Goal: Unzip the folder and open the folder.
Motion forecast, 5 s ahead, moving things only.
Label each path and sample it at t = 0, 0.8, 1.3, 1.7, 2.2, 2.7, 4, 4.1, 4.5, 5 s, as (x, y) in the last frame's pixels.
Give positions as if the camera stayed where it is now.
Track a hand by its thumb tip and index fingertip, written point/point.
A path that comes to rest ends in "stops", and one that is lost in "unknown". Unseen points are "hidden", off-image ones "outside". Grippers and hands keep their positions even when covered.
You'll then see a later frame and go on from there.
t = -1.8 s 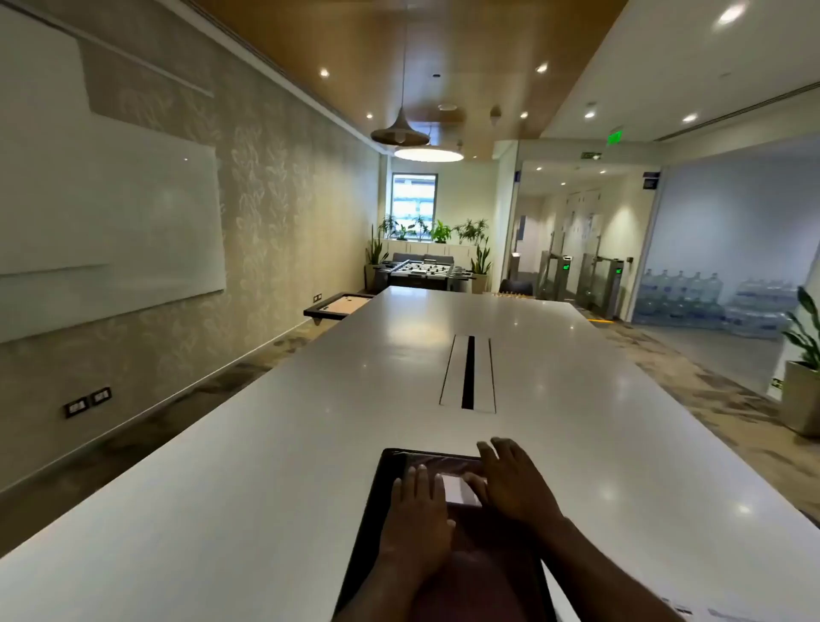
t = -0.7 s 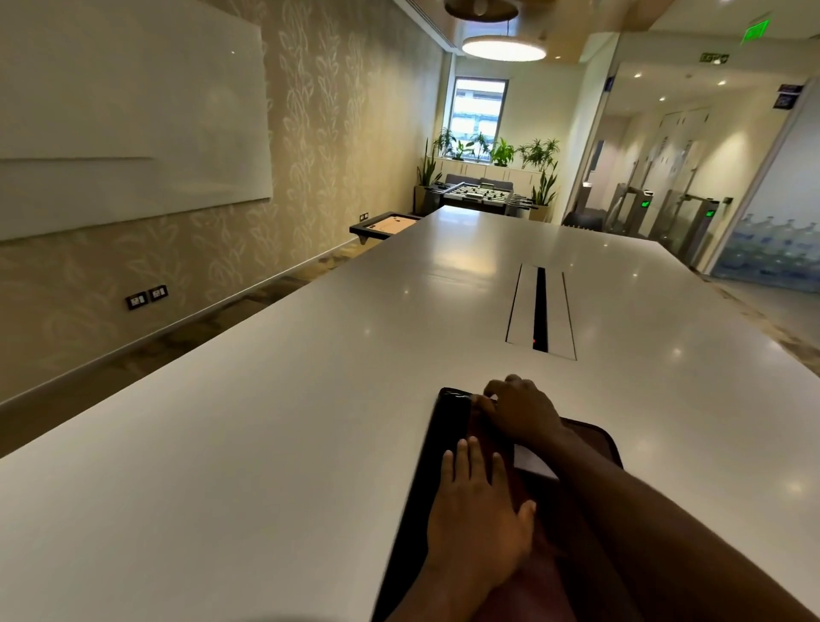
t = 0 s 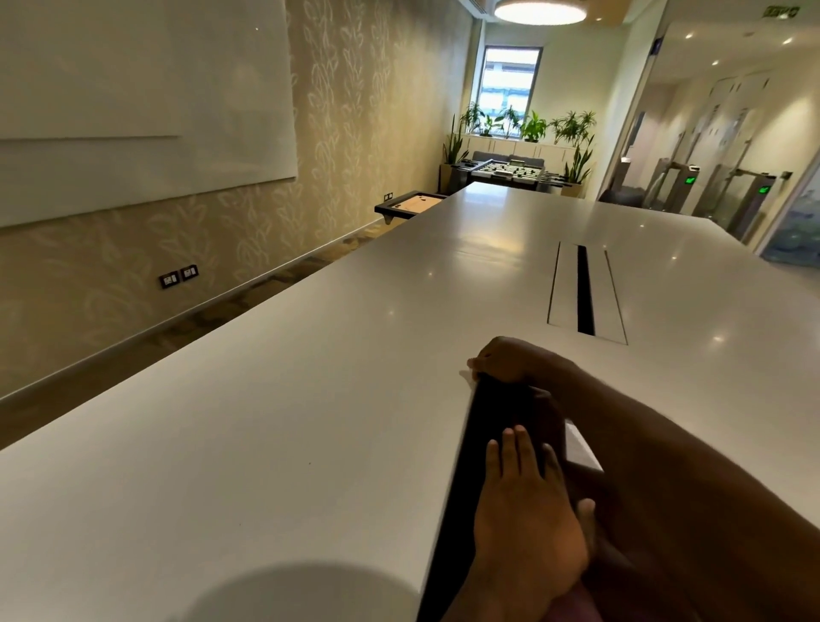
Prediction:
maroon zip folder with clear sleeves: (557, 513) (557, 513) (557, 513) (557, 513) (557, 513) (557, 513) (557, 513) (557, 513) (557, 536) (551, 530)
left hand: (588, 493)/(546, 430) (590, 492)/(545, 428) (586, 491)/(545, 427) (584, 494)/(541, 431) (581, 489)/(538, 433) (582, 493)/(542, 435) outside/(688, 564) outside outside outside
right hand: (470, 360)/(484, 372) (516, 371)/(508, 378) (587, 394)/(578, 395) (670, 424)/(657, 420) (700, 470)/(689, 471) (714, 485)/(702, 487) (766, 588)/(755, 595) (764, 589)/(755, 595) (779, 615)/(757, 611) outside

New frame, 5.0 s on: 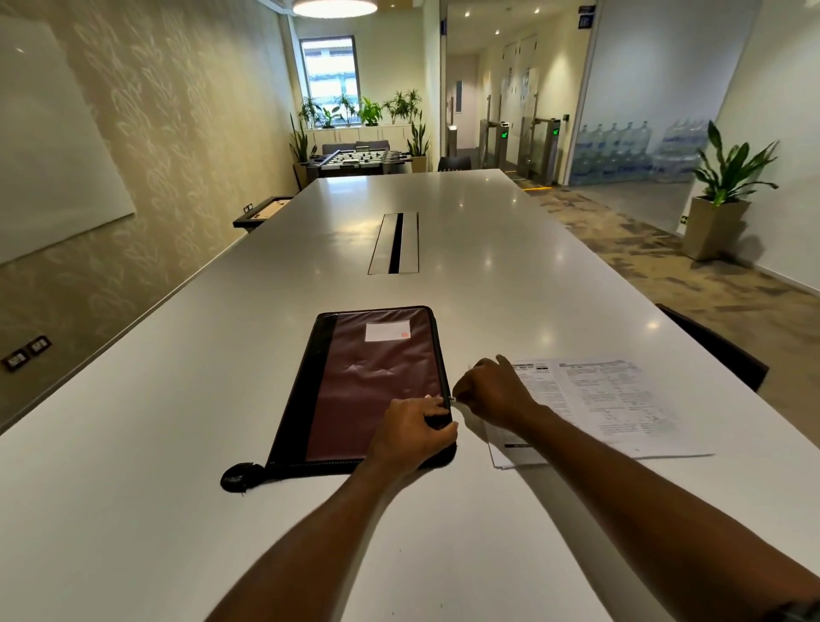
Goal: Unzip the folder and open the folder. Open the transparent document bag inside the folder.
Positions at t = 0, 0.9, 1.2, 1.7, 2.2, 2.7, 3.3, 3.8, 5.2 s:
maroon zip folder with clear sleeves: (369, 382) (370, 380) (370, 381) (373, 381) (348, 387) (297, 395) (296, 396) (288, 384) (380, 370)
left hand: (455, 425)/(452, 416) (430, 445)/(433, 443) (426, 431)/(422, 438) (414, 386)/(410, 389) (306, 339)/(301, 333) (90, 406)/(118, 408) (208, 449)/(208, 472) (200, 428)/(186, 430) (341, 344)/(329, 320)
right hand: (456, 397)/(450, 397) (450, 452)/(442, 460) (414, 469)/(412, 480) unknown

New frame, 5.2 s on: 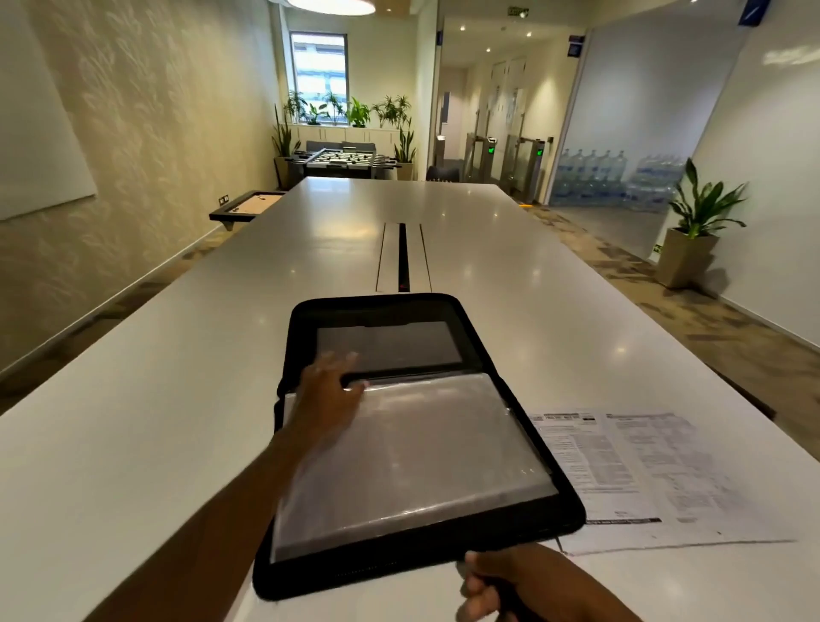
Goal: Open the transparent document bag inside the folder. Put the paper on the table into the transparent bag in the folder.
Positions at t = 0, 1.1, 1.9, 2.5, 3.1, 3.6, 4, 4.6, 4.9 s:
left hand: (366, 383)/(350, 352) (369, 287)/(371, 270) (445, 424)/(450, 433) (437, 403)/(437, 411) (521, 432)/(509, 418) (534, 454)/(526, 443) (535, 464)/(528, 444) (603, 414)/(593, 386) (635, 431)/(598, 415)
right hand: (465, 558)/(464, 579) (457, 313)/(454, 324) (506, 395)/(514, 417) (491, 376)/(493, 396) (506, 385)/(507, 398) (491, 353)/(483, 384) (509, 364)/(479, 408) (703, 499)/(708, 516) (701, 503)/(703, 512)

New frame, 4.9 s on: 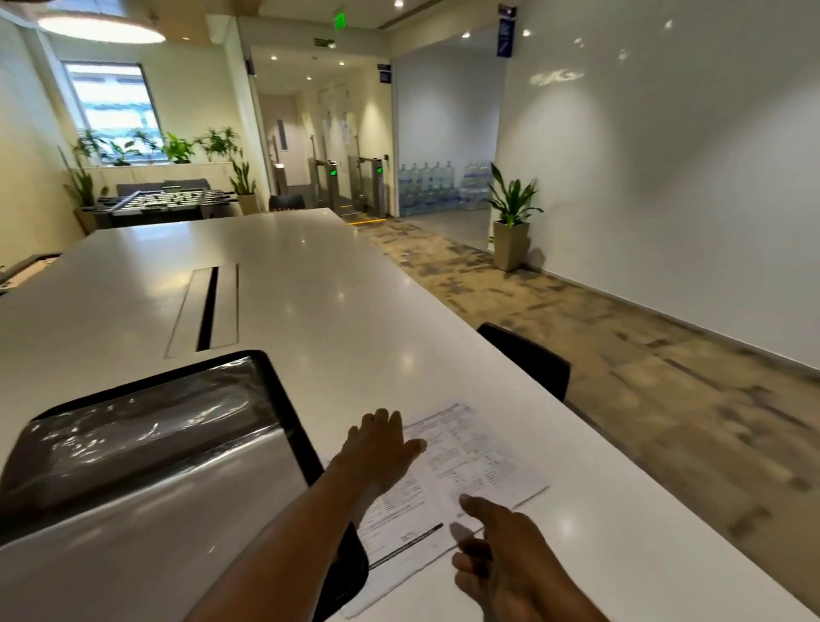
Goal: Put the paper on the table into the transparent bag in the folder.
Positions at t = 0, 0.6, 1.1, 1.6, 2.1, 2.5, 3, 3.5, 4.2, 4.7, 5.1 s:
printed paper sheets: (429, 494) (430, 429) (426, 388) (461, 394) (415, 423) (395, 425) (384, 419) (359, 403) (362, 406) (367, 443) (363, 452)
left hand: (423, 439)/(397, 431) (384, 373)/(385, 389) (368, 388)/(362, 373) (347, 414)/(312, 385) (284, 493)/(289, 517) (283, 475)/(292, 486) (283, 471)/(288, 487) (299, 483)/(302, 469) (306, 515)/(308, 509) (302, 545)/(309, 539) (331, 558)/(323, 567)
right hand: (455, 504)/(462, 509) (467, 458)/(488, 460) (466, 422)/(465, 427) (484, 416)/(483, 427) (439, 453)/(443, 446) (415, 453)/(417, 440) (410, 447)/(404, 438) (374, 435)/(383, 421) (386, 442)/(386, 427) (346, 483)/(371, 454) (340, 494)/(363, 469)

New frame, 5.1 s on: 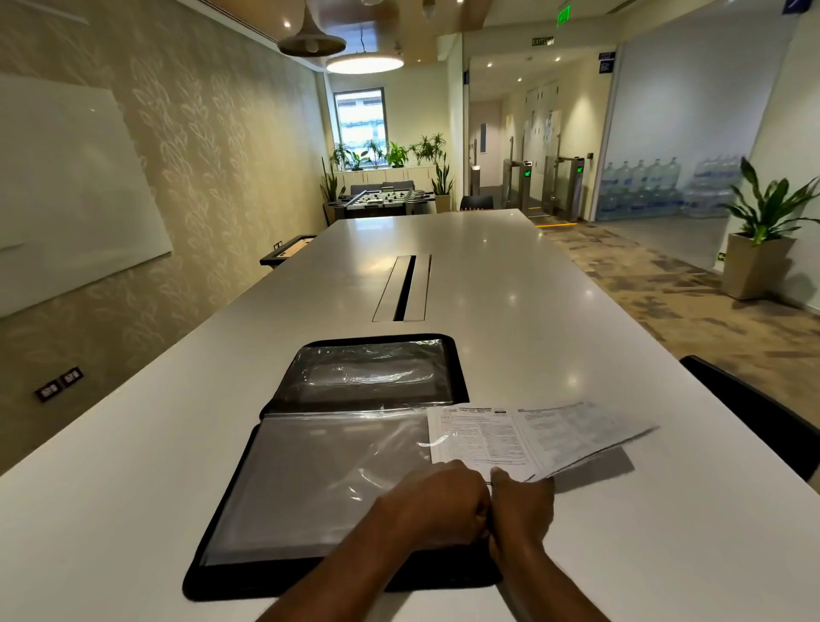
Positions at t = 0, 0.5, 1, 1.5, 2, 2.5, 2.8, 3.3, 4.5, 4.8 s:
printed paper sheets: (523, 440) (526, 441) (521, 433) (512, 442) (497, 446) (467, 454) (452, 453) (386, 459) (350, 474) (359, 478)
left hand: (480, 517)/(471, 521) (455, 488)/(458, 484) (453, 488)/(455, 490) (463, 490)/(463, 495) (431, 499)/(446, 448) (459, 481)/(471, 441) (454, 488)/(465, 449) (464, 488)/(471, 454) (478, 501)/(470, 429) (289, 385)/(287, 380)
right hand: (494, 470)/(518, 456) (501, 470)/(520, 449) (502, 464)/(513, 444) (466, 477)/(491, 440) (451, 480)/(457, 454) (507, 475)/(518, 446) (558, 445)/(553, 444) (488, 460)/(482, 464) (471, 455)/(479, 473) (468, 396)/(477, 407)

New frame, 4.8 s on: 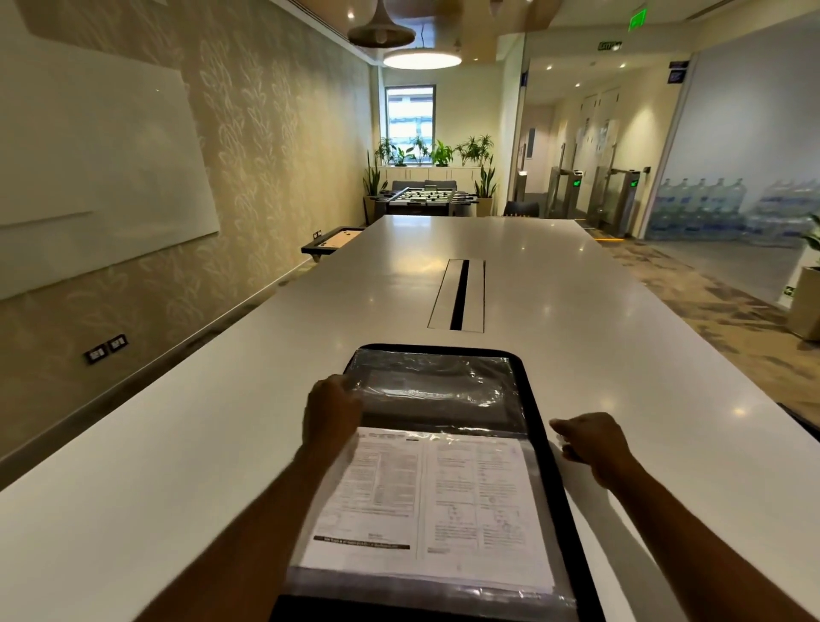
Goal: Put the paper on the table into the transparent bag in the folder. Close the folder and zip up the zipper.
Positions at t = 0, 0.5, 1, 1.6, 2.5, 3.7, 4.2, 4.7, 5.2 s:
maroon zip folder with clear sleeves: (436, 462) (431, 452) (433, 453) (435, 516) (438, 524) (463, 480) (461, 484) (459, 491) (454, 492)
left hand: (356, 393)/(352, 387) (335, 409)/(334, 414) (323, 416)/(321, 409) (307, 463)/(322, 447) (423, 432)/(409, 439) (385, 453)/(374, 473) (292, 583)/(319, 565) (298, 588)/(314, 589) (293, 573)/(310, 578)
right hand: (551, 429)/(563, 445) (518, 414)/(532, 418) (559, 431)/(553, 420) (585, 506)/(549, 474) outside (547, 462)/(542, 472) outside (324, 596)/(322, 599) outside

